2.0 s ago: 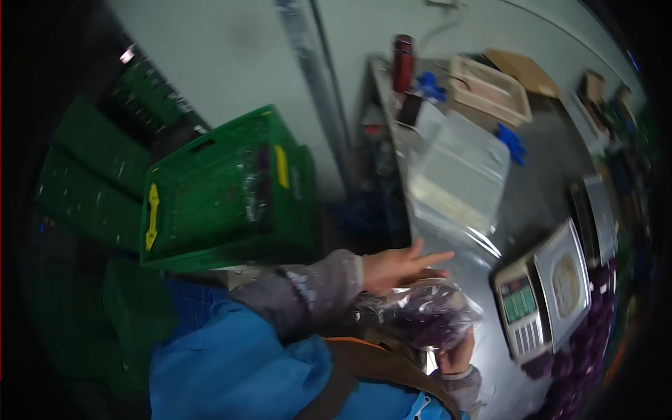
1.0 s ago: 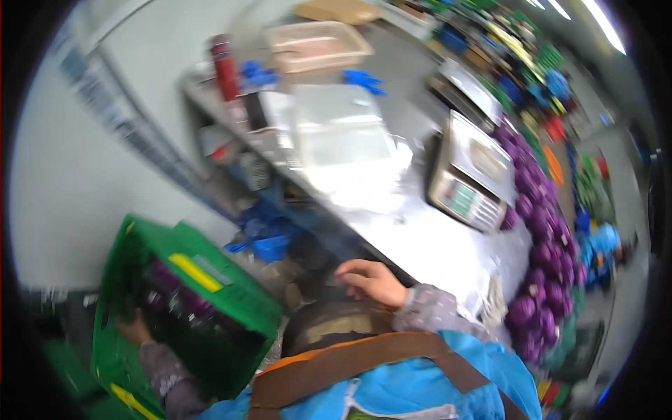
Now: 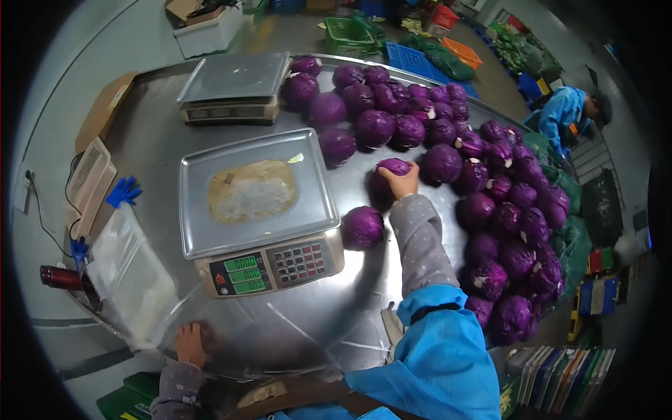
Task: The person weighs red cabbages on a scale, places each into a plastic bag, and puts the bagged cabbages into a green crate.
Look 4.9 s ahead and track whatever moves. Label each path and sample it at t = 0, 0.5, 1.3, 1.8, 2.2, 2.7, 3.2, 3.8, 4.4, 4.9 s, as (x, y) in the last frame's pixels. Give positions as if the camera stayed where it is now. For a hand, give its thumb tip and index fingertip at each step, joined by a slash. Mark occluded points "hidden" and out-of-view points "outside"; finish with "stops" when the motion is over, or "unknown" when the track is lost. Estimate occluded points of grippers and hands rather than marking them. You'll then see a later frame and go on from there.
red cabbage: (390, 178) (284, 202) (272, 246) (220, 388) (210, 368) (212, 369) (200, 373) (210, 393) (211, 367) (198, 390)
red cabbage: (362, 227) (362, 227) (362, 227) (362, 227) (362, 226) (295, 206) (295, 204) (258, 405) (219, 393) (213, 409)
clear plastic bag: hidden hidden (181, 317) (221, 395) (235, 389) (246, 393) (227, 400) (229, 403) (216, 388) (206, 406)
left hand: (200, 345)/(196, 330) (204, 346)/(204, 340) (210, 355)/(209, 339) outside/(215, 389) (208, 412)/(203, 359) (220, 419)/(220, 372) outside/(207, 377) outside/(241, 408) outside outside
right hand: (384, 166)/(408, 159) (286, 213)/(289, 157) (286, 236)/(263, 223) (271, 404)/(249, 386) (352, 218)/(377, 197) (284, 191)/(306, 163) (278, 194)/(296, 156) (263, 406)/(244, 400) (234, 402)/(223, 373) outside

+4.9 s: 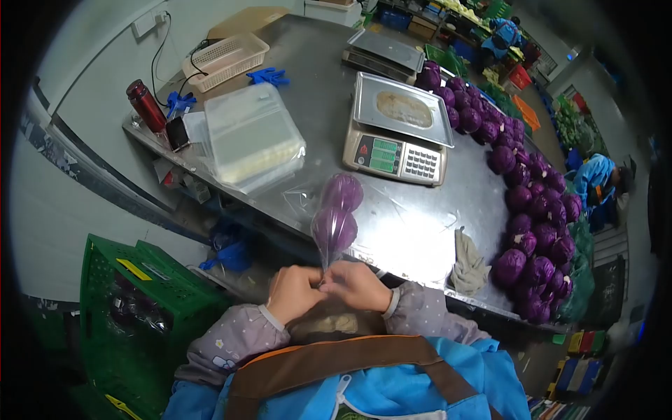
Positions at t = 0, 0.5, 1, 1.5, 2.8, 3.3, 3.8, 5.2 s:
red cabbage: (343, 193) (340, 198) (342, 205) (318, 184) hidden hidden hidden hidden
red cabbage: (334, 228) (323, 228) (324, 238) (310, 209) hidden hidden hidden hidden
clear plastic bag: (334, 217) (333, 223) (328, 226) (316, 197) hidden hidden hidden hidden
red cabbage: (502, 160) (502, 160) (502, 160) (502, 160) (502, 160) (502, 160) (501, 156) (479, 195)
left hand: (326, 278)/(326, 262) (318, 256)/(327, 252) (301, 219)/(284, 210) (307, 199)/(290, 182) (124, 216)/(126, 211) (236, 159)/(237, 160) (226, 161)/(227, 159) (321, 197)/(325, 182)
right hand: (325, 286)/(332, 283) (411, 285)/(418, 247) (367, 219)/(369, 217) (318, 169)/(308, 178) (167, 283)/(159, 276) (483, 166)/(485, 161) (496, 160)/(508, 152) (474, 193)/(454, 185)

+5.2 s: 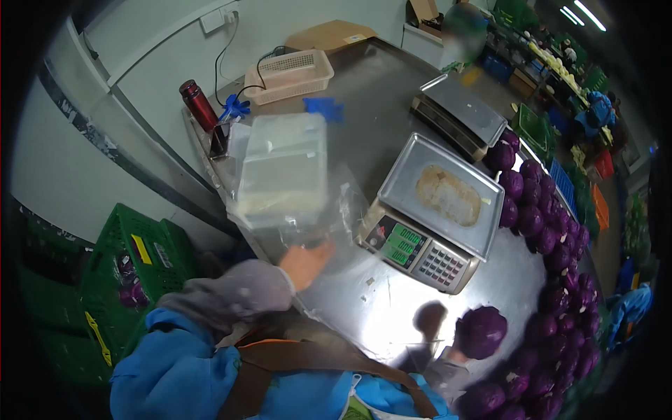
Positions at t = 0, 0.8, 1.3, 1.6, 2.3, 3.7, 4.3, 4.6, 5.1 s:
red cabbage: (481, 332) (331, 322) (309, 345) (310, 349) (330, 332) (119, 307) hidden hidden hidden
clear plastic bag: (328, 220) (345, 326) (298, 351) (301, 350) (325, 334) (117, 303) hidden hidden hidden
left hand: (309, 267)/(322, 253) (320, 347)/(373, 321) (266, 373)/(263, 376) (254, 383)/(251, 377) (305, 344)/(314, 348) (102, 302)/(111, 299) (129, 222)/(132, 222) (286, 235)/(282, 227) (275, 231)/(275, 224)
right hand: (473, 330)/(461, 309) (351, 349)/(378, 331) (320, 403)/(325, 396) (252, 379)/(261, 378) outside/(377, 411) (122, 301)/(117, 280) (207, 302)/(214, 286) (370, 310)/(389, 289) (530, 210)/(548, 231)

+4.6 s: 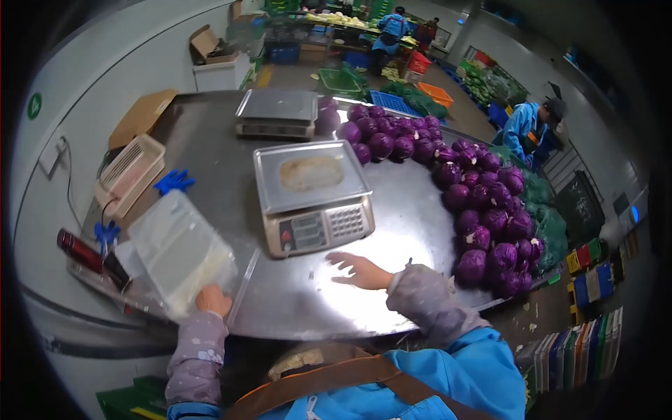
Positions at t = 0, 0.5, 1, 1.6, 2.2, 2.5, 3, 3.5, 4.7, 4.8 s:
red cabbage: (380, 146) (383, 143) (398, 170) (311, 320) (304, 314) (305, 327) (310, 332) (308, 322) (200, 388) outside
clear plastic bag: hidden hidden (245, 271) (286, 292) (302, 332) (312, 354) (309, 357) (312, 338) (195, 387) outside
left hand: (227, 298)/(218, 296) (216, 307)/(210, 303) (235, 299)/(230, 282) (288, 328)/(289, 294) (291, 380)/(295, 362) (307, 389)/(317, 394) (314, 415)/(310, 407) (305, 357)/(315, 353) (226, 418)/(155, 395) outside
right hand: (333, 281)/(329, 259) (375, 138)/(400, 140) (410, 173)/(401, 169) (325, 297)/(305, 302) (354, 333)/(346, 315) (383, 357)/(370, 341) (317, 411)/(321, 406) (419, 355)/(415, 333) (208, 364)/(197, 369) outside/(164, 415)

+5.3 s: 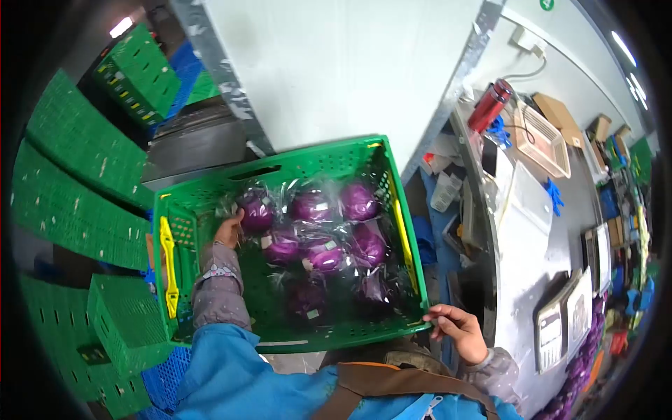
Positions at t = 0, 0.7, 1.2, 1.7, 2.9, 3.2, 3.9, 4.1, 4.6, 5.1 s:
red cabbage: (575, 366) (575, 366) (576, 366) (570, 371) (570, 332) (561, 349) (564, 340) (570, 340) (561, 335) (562, 341)
clear plastic bag: hidden hidden hidden hidden (550, 300) (524, 303) (569, 354) (573, 352) (561, 351) (568, 362)
left hand: (234, 210)/(242, 210) (536, 248)/(535, 244) (504, 231)/(504, 225) (513, 250)/(523, 250) (535, 305)/(550, 292) (511, 323)/(522, 314) (576, 345)/(582, 321) (576, 352)/(580, 332) (561, 357)/(565, 337) (569, 350)/(583, 339)
right hand: (440, 321)/(432, 308) (517, 349)/(520, 338) (577, 366)/(584, 369) (581, 368)/(580, 371) (588, 330)/(589, 326) (585, 357)/(583, 335) (595, 362)/(594, 358) (590, 337)/(587, 351) (590, 349)/(596, 339) (588, 348)/(599, 339)

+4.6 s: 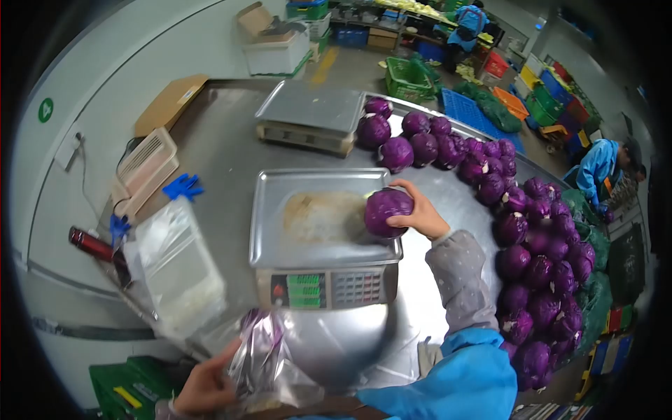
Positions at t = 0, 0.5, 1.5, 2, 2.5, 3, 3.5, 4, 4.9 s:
red cabbage: (260, 330) outside outside outside outside outside outside outside (225, 419)
red cabbage: (387, 212) (369, 234) (286, 403) (256, 396) (249, 400) (231, 386) (246, 398) (230, 397) (260, 391)
clear plastic bag: (265, 362) (247, 398) (244, 399) (252, 401) (239, 400) (226, 388) (237, 398) (222, 397) (254, 386)
left hand: (231, 398)/(236, 353) (214, 395)/(224, 354) outside outside outside outside outside outside/(236, 419) (225, 389)/(231, 404)
right hand: (392, 218)/(394, 185) (374, 237)/(394, 182) (274, 418)/(276, 393) (239, 414)/(258, 394) (258, 419)/(257, 401) (233, 397)/(235, 376) outside outside (283, 374)/(286, 374)

